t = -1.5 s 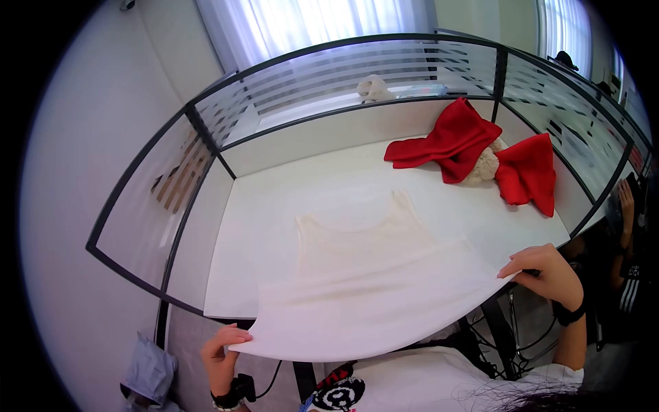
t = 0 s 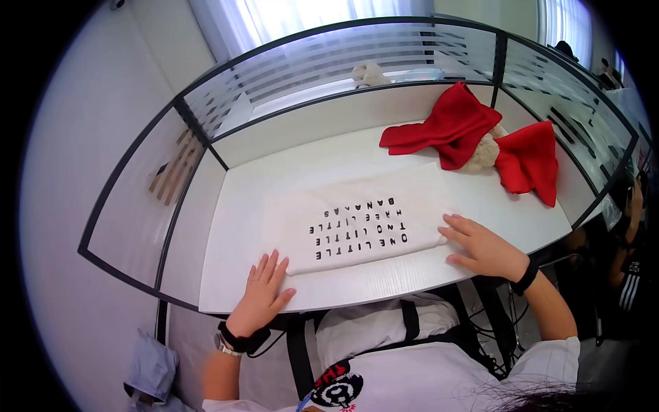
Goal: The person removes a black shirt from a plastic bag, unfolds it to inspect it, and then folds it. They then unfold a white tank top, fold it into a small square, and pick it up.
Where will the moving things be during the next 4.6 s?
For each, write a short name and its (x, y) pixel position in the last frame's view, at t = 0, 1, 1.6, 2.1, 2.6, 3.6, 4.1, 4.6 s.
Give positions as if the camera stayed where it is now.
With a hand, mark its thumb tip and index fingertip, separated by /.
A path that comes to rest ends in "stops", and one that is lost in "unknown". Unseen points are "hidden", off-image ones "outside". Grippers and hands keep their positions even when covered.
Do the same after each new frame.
white tank top with black lettering: (360, 227) (361, 248) (368, 261) (364, 254) (355, 248) (368, 239) (373, 242) (375, 244)
left hand: (290, 288)/(284, 257) (386, 296)/(378, 269) (375, 310)/(384, 288) (311, 299)/(332, 290) (239, 235)/(244, 232) (352, 285)/(352, 269) (349, 286)/(350, 278) (328, 276)/(326, 260)
right hand: (451, 257)/(444, 228) (376, 208)/(374, 198) (370, 225)/(379, 215) (370, 189)/(366, 190) (439, 144)/(417, 139) (431, 254)/(428, 249) (442, 256)/(440, 248) (445, 259)/(440, 248)

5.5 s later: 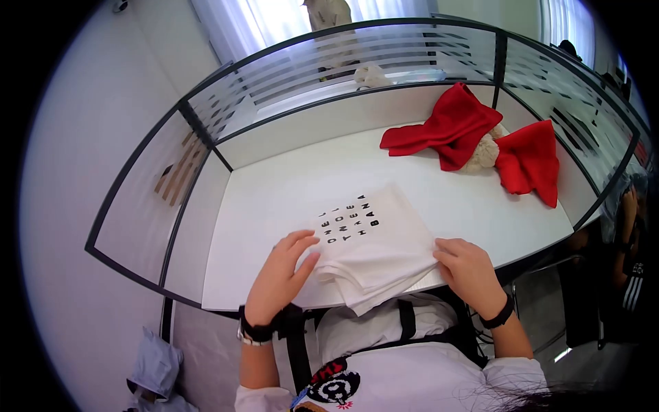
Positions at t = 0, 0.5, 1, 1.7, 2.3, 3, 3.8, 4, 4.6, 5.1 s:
white tank top with black lettering: (371, 245) (376, 248) (376, 244) (378, 252) (370, 286) (370, 274) (367, 271) (367, 272) (365, 274) (367, 284)
left hand: (315, 254)/(315, 238) (354, 269)/(346, 220) (354, 283)/(346, 241) (364, 308)/(372, 287) (335, 341)/(347, 322) (338, 252)/(343, 243) (369, 302)/(366, 259) (372, 298)/(366, 258) (371, 299)/(342, 255) (364, 302)/(343, 266)
right hand: (444, 262)/(440, 251) (411, 298)/(396, 268) (421, 294)/(412, 261) (438, 287)/(429, 275) (447, 310)/(432, 304) (413, 250)/(412, 246) (378, 305)/(368, 260) (382, 299)/(374, 255) (383, 298)/(385, 254) (398, 303)/(388, 264)

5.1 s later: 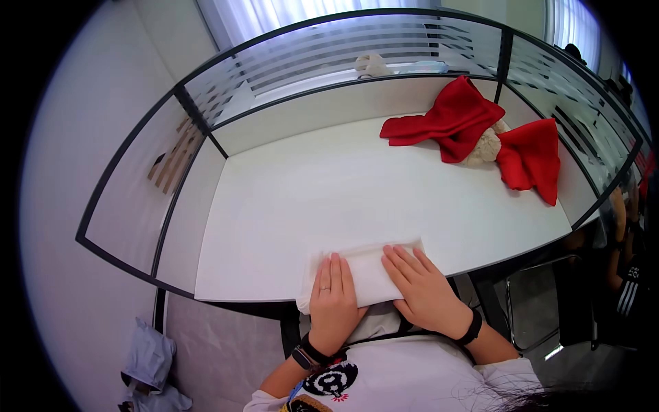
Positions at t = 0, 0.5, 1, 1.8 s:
white tank top with black lettering: (366, 275) (368, 282) (372, 266) (387, 252)
left hand: (362, 293)/(341, 256) (346, 293)/(342, 265) (349, 266)/(357, 240) (342, 218)/(360, 210)
right hand: (398, 296)/(388, 255) (382, 315)/(389, 268) (396, 267)/(395, 215) (407, 239)/(395, 216)

